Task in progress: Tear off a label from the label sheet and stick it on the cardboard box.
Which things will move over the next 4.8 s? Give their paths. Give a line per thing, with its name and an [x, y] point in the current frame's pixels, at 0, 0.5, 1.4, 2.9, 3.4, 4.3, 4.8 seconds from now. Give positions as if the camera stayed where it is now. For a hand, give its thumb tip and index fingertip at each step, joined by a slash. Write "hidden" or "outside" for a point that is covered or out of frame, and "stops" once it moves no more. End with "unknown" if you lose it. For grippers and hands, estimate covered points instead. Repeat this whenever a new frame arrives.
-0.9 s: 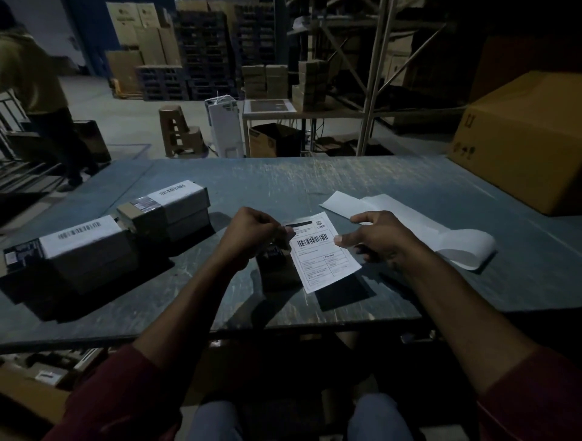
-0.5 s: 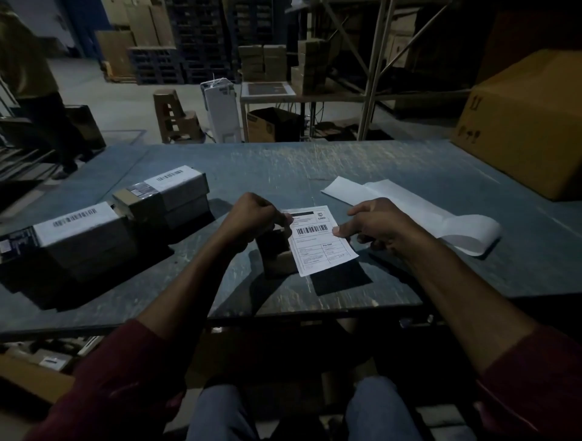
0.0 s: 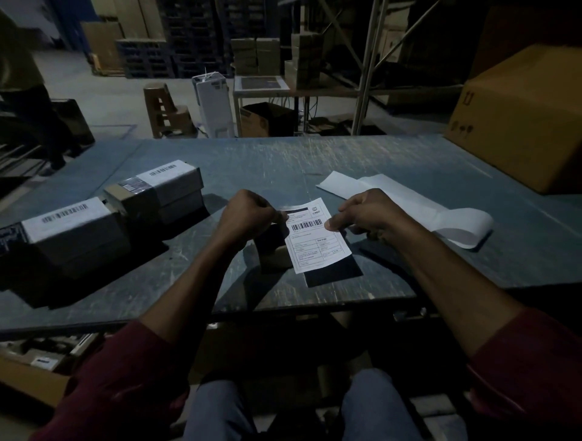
white barcode shipping label: [313, 235] [311, 233] [311, 235] [307, 238] [302, 247] [297, 210] [301, 191]
small cardboard box with black sticker: [275, 249] [275, 249] [275, 249] [295, 228] [290, 233] [284, 211] [288, 212]
left hand: [281, 217]/[278, 222] [285, 216]/[276, 221] [287, 217]/[273, 227] [295, 203]/[278, 197] [271, 207]/[265, 190] [247, 188]/[259, 188] [251, 174]/[256, 193]
right hand: [325, 227]/[336, 220] [326, 227]/[337, 218] [322, 229]/[343, 215] [308, 209]/[308, 193] [307, 205]/[306, 187] [322, 167]/[311, 167] [314, 237]/[303, 188]

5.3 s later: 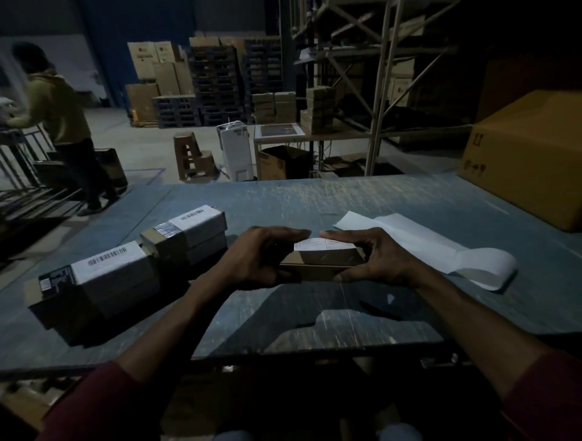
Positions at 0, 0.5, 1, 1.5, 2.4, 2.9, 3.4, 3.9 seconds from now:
white barcode shipping label: [324, 246] [317, 253] [323, 253] [327, 257] [341, 252] [323, 251] [326, 261] [244, 248]
small cardboard box with black sticker: [316, 260] [315, 274] [319, 275] [317, 278] [327, 255] [316, 256] [318, 262] [233, 252]
left hand: [298, 274]/[308, 226] [296, 276]/[303, 243] [303, 278]/[310, 226] [297, 283]/[321, 248] [318, 271]/[331, 265] [317, 264]/[290, 226] [314, 274]/[279, 212] [225, 282]/[210, 227]
right hand: [338, 277]/[325, 233] [337, 267]/[322, 245] [346, 271]/[332, 217] [340, 281]/[336, 261] [341, 278]/[336, 244] [338, 286]/[331, 222] [331, 254]/[329, 243] [257, 280]/[253, 231]

